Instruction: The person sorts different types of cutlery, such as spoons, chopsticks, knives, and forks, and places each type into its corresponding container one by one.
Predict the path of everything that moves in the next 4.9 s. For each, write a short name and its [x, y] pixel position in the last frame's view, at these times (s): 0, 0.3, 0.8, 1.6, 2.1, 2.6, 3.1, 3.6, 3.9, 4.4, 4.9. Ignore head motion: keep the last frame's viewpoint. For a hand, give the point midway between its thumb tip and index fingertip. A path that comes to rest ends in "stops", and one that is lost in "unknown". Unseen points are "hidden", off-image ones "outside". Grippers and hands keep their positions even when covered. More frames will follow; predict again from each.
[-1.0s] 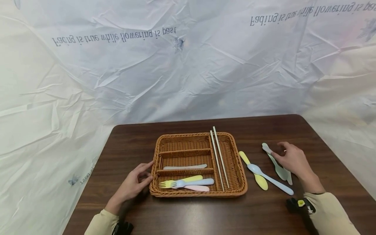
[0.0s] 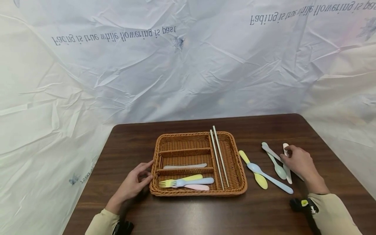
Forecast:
white plastic knife: [287, 163] [286, 162] [286, 160] [285, 157] [272, 146] [250, 138] [227, 138] [205, 142] [194, 146] [184, 155] [186, 167]
right hand: [288, 154] [290, 155] [288, 157] [284, 149] [271, 141] [249, 136] [225, 136] [201, 142] [191, 147] [179, 150] [182, 149]

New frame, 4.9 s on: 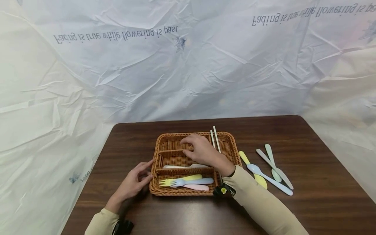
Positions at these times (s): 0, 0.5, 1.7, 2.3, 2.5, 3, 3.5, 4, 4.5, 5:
grey plastic knife: [276, 168] [276, 168] [276, 168] [276, 168] [276, 168] [276, 168] [271, 166] [270, 164] [269, 163] [267, 160]
right hand: [182, 149] [189, 145] [235, 139] [252, 148] [256, 150] [265, 156] [269, 162] [271, 162] [271, 163] [268, 158]

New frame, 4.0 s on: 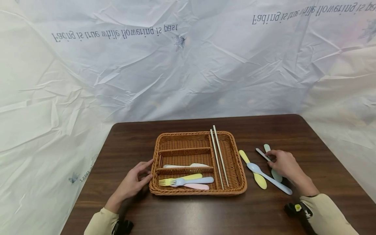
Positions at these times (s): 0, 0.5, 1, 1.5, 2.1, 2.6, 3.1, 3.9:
grey plastic knife: [273, 163] [272, 163] [270, 160] [270, 161] [264, 150] [251, 144] [233, 142] [204, 143]
right hand: [271, 161] [271, 162] [268, 157] [267, 159] [261, 149] [248, 142] [229, 140] [199, 143]

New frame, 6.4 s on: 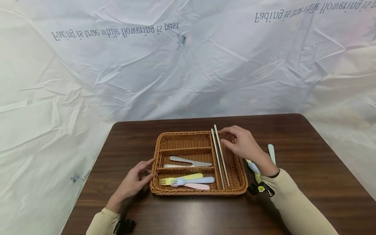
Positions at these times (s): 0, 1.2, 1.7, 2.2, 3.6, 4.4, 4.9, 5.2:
mint green plastic spoon: [273, 160] [273, 160] [273, 160] [273, 160] [279, 167] [278, 165] [275, 158] [269, 152]
right hand: [223, 138] [265, 145] [271, 150] [274, 154] [276, 159] [278, 163] [274, 156] [269, 150]

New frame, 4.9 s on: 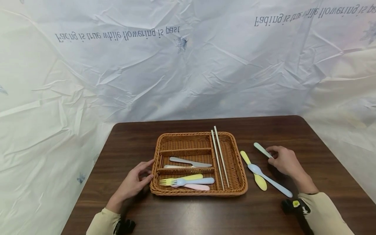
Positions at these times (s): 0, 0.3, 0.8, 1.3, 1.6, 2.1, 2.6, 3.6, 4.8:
mint green plastic spoon: [270, 157] [265, 150] [250, 139] [232, 133] [224, 132] [211, 133] [199, 135] [198, 149] [198, 149]
right hand: [271, 156] [266, 149] [251, 139] [232, 131] [223, 131] [211, 131] [198, 133] [186, 135] [206, 131]

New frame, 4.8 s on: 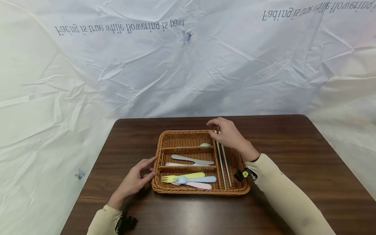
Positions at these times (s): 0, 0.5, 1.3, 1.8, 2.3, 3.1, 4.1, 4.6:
light blue plastic spoon: [267, 173] [267, 173] [267, 173] [267, 173] [267, 173] [276, 183] [283, 182] [282, 182]
right hand: [209, 129] [233, 134] [253, 150] [254, 156] [255, 158] [253, 162] stops

